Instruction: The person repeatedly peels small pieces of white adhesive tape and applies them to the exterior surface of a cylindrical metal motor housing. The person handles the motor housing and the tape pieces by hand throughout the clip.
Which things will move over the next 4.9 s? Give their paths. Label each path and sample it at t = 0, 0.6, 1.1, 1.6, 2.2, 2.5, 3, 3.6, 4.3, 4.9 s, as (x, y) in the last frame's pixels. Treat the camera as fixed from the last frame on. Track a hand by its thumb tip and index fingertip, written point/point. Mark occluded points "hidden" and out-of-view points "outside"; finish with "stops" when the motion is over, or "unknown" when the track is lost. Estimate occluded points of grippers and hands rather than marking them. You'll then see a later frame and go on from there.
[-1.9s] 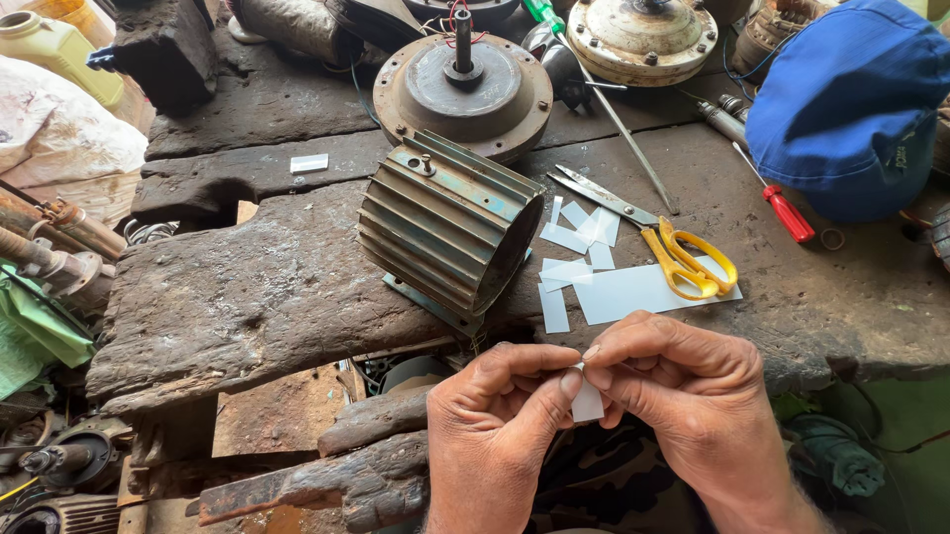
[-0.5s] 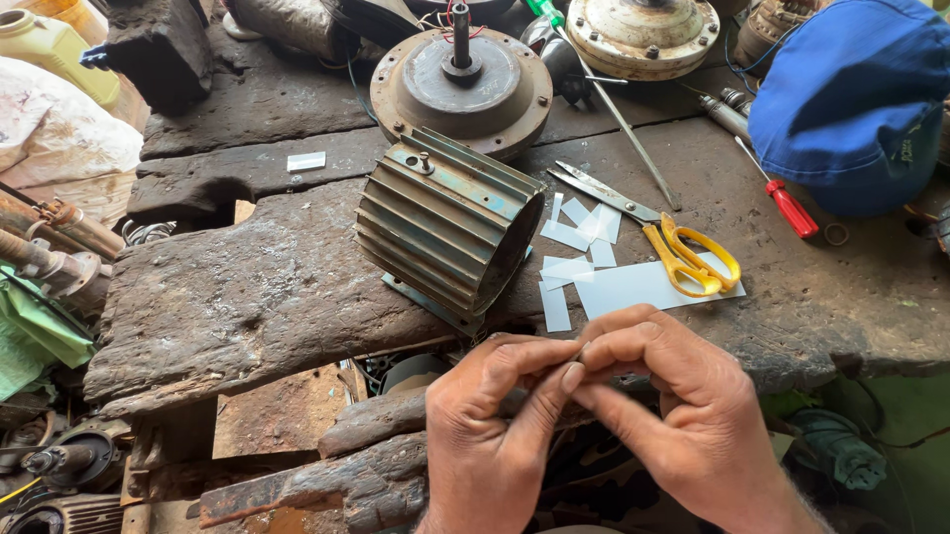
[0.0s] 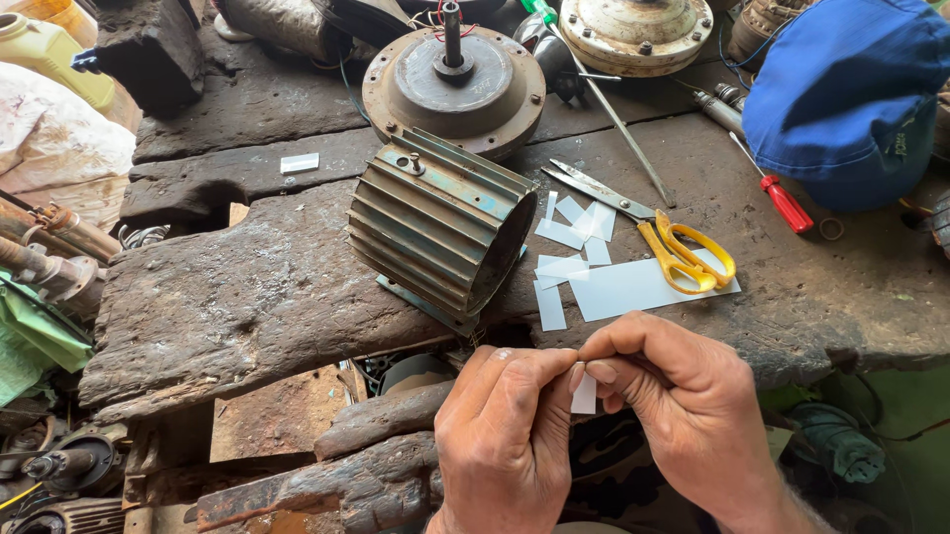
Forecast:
small white tape piece: (583, 392) (586, 393) (580, 375) (574, 357) (581, 393) (589, 397) (595, 405) (587, 359) (594, 401) (598, 389)
left hand: (580, 364)/(569, 354) (586, 382)/(571, 374) (578, 368)/(565, 365) (552, 358)/(550, 336) (573, 377)/(573, 357) (580, 384)/(579, 366) (582, 389)/(576, 369) (590, 384)/(573, 357) (584, 373)/(577, 370) (585, 380)/(575, 370)
right hand: (597, 364)/(592, 357) (593, 373)/(591, 365) (585, 382)/(586, 365) (594, 377)/(593, 353) (597, 385)/(594, 359) (606, 391)/(603, 369) (612, 387)/(602, 367) (592, 390)/(601, 364) (605, 382)/(603, 371) (618, 371)/(604, 358)

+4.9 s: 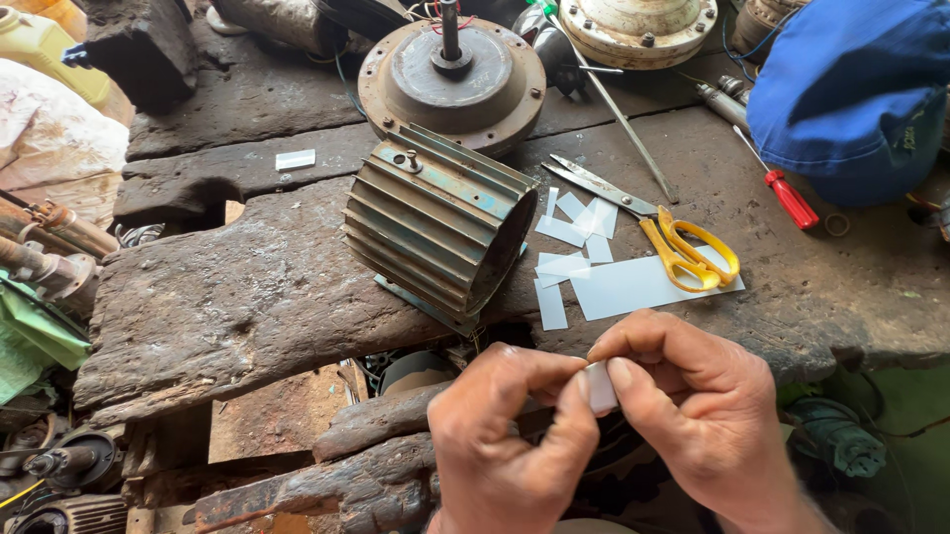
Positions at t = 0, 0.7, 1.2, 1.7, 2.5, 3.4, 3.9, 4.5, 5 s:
small white tape piece: (600, 389) (588, 368) (586, 367) (583, 366) (505, 283) (496, 269) (491, 262) hidden hidden
left hand: (586, 380)/(576, 370) (559, 370)/(555, 357) (609, 410)/(596, 382) (565, 357)/(560, 340) (407, 133)/(426, 166) (317, 188)/(379, 220) (330, 184)/(390, 258) (327, 192)/(395, 250) (326, 192)/(392, 250)
right hand: (619, 370)/(605, 357) (593, 383)/(598, 367) (611, 377)/(597, 367) (577, 402)/(576, 339) (508, 302)/(500, 274) (482, 273)/(474, 258) (496, 285)/(501, 253) (488, 267)/(491, 254) (479, 275)/(479, 256)

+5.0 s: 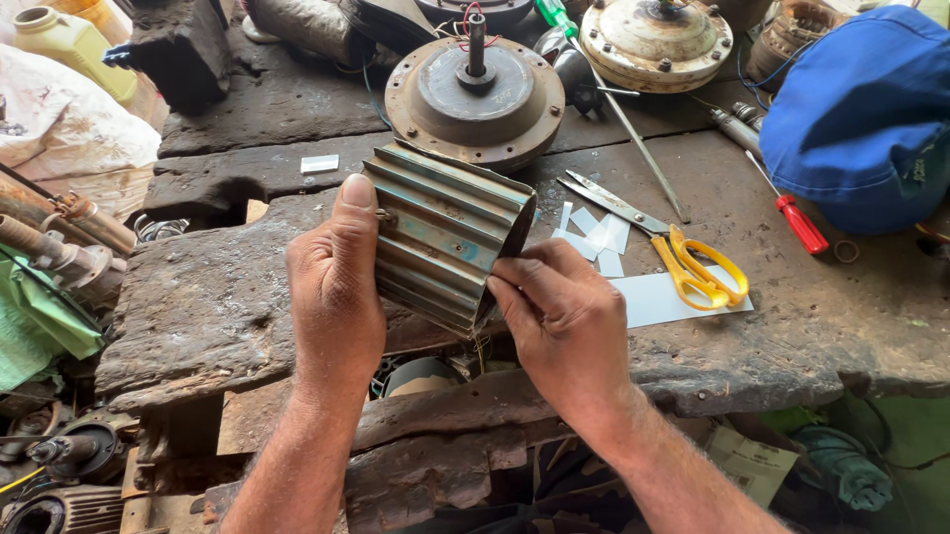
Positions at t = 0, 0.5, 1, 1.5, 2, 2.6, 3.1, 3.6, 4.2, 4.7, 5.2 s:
finned metal motor housing: (444, 237) (442, 239) (431, 254) (459, 235) stops
small white tape piece: (561, 316) (561, 316) (561, 316) (561, 316) (558, 354) (594, 393) (584, 406) (588, 410) (595, 421) (594, 377) (595, 398)
left hand: (351, 196)/(408, 254) (347, 200)/(401, 266) (346, 218)/(369, 217) (391, 254)/(401, 234) (367, 286)/(328, 269) (578, 386)/(577, 346) (568, 390)/(570, 372) (574, 390)/(575, 376) (581, 398)/(580, 387) (580, 384)/(564, 373) (585, 383)/(576, 360)
right hand: (491, 283)/(492, 265) (488, 290)/(489, 267) (510, 249)/(503, 205) (583, 237)/(566, 191) (565, 423)/(563, 349) (608, 388)/(599, 351) (592, 397)/(588, 374) (598, 401)/(592, 383) (605, 395)/(593, 384) (604, 389)/(609, 377) (607, 391)/(603, 359)

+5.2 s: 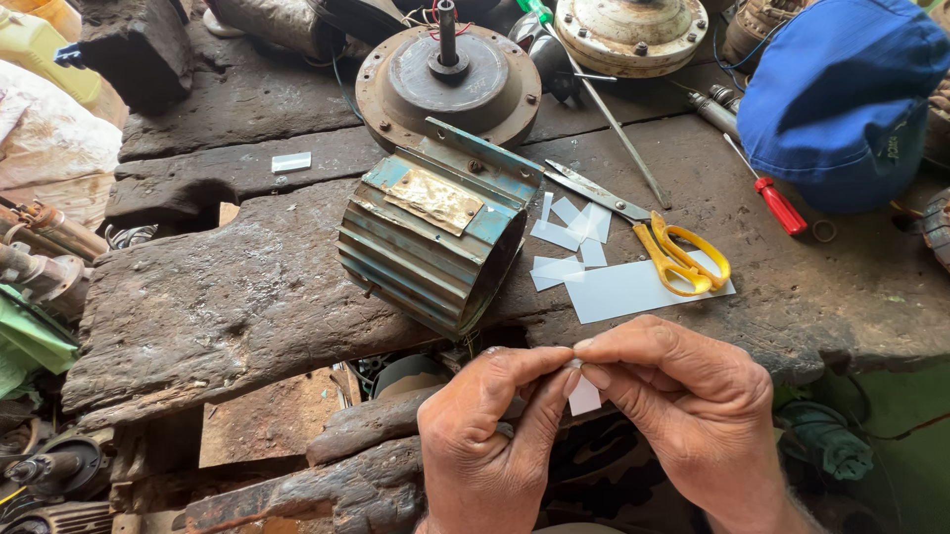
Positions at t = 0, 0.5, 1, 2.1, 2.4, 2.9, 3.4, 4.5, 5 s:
left hand: (572, 375)/(562, 353) (575, 387)/(563, 376) (570, 379)/(560, 375) (558, 378)/(549, 341) (569, 386)/(567, 363) (571, 390)/(568, 371) (568, 387)/(570, 372) (573, 371)/(562, 360) (584, 384)/(568, 376)
right hand: (595, 382)/(590, 349) (586, 378)/(591, 370) (602, 379)/(582, 366) (590, 376)/(585, 343) (593, 387)/(589, 365) (597, 384)/(588, 362) (593, 383)/(585, 365) (590, 368)/(587, 361) (588, 376)/(590, 371)

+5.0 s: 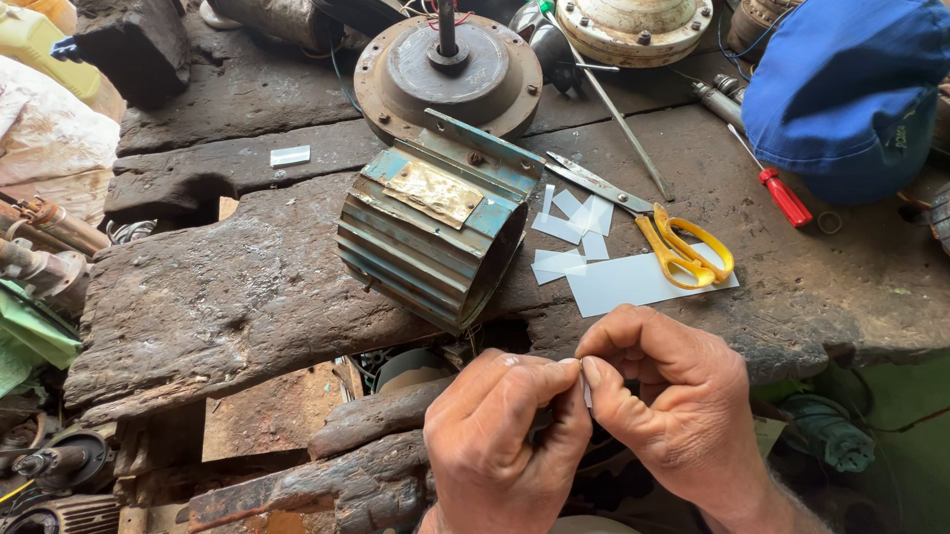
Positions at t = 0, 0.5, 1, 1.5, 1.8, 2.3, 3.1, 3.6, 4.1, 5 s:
finned metal motor housing: (436, 223) (436, 223) (436, 223) (436, 223) (436, 223) (436, 223) (443, 221) (456, 204) (449, 210) (450, 215)
small white tape piece: (586, 390) (578, 374) (579, 369) (581, 364) (593, 373) (576, 360) (525, 270) hidden hidden hidden
left hand: (586, 377)/(570, 370) (572, 369)/(560, 360) (575, 368)/(556, 364) (549, 366)/(551, 344) (588, 395)/(584, 346) (570, 371)/(560, 347) (496, 301)/(327, 158) (495, 225)/(375, 88) (472, 218)/(345, 123) (464, 219)/(439, 218)
right hand: (590, 369)/(592, 365) (584, 382)/(580, 363) (579, 381)/(578, 362) (594, 369)/(591, 347) (613, 360)/(601, 353) (588, 392)/(576, 346) (538, 288)/(531, 259) (509, 248)/(503, 231) (502, 249)/(508, 211) (509, 254)/(507, 240)

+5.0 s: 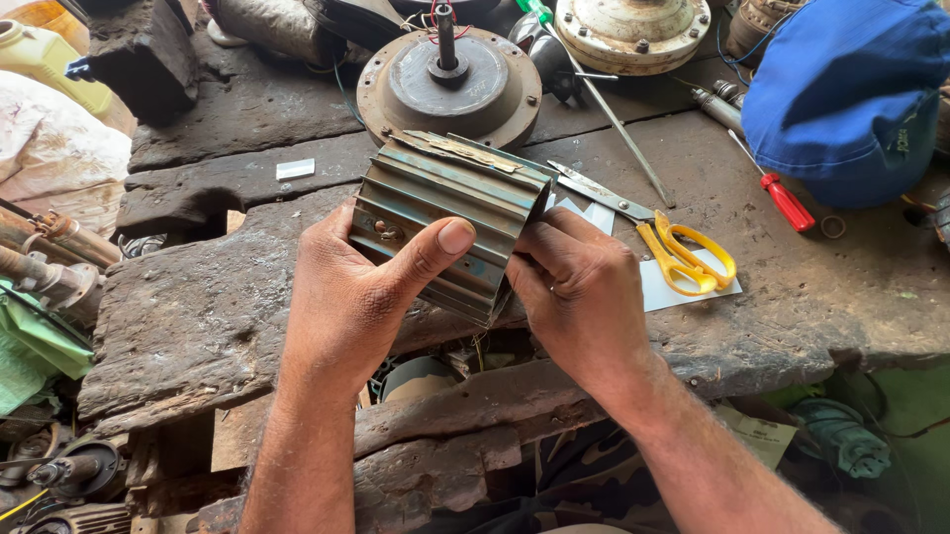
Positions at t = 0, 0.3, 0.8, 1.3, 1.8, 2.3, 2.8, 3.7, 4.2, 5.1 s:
finned metal motor housing: (451, 225) (451, 224) (447, 225) (424, 258) (424, 263) (419, 258) stops
small white tape piece: (561, 271) (561, 271) (561, 271) (561, 271) (582, 350) (596, 349) (581, 391) (592, 398) (595, 412) (584, 395)
left hand: (465, 230)/(441, 229) (465, 230)/(438, 229) (459, 236)/(436, 224) (396, 317)/(369, 254) (391, 331)/(368, 259) (385, 330)/(293, 260) (573, 375)/(570, 357) (578, 379)/(573, 365) (581, 386)/(579, 376) (582, 376)/(572, 360)
right hand: (511, 262)/(509, 249) (508, 273)/(508, 256) (506, 280)/(500, 257) (543, 320)/(547, 269) (582, 407)/(576, 356) (612, 352)/(597, 313) (598, 376)/(590, 346) (604, 379)/(595, 350) (605, 380)/(593, 366) (604, 377)/(601, 355)

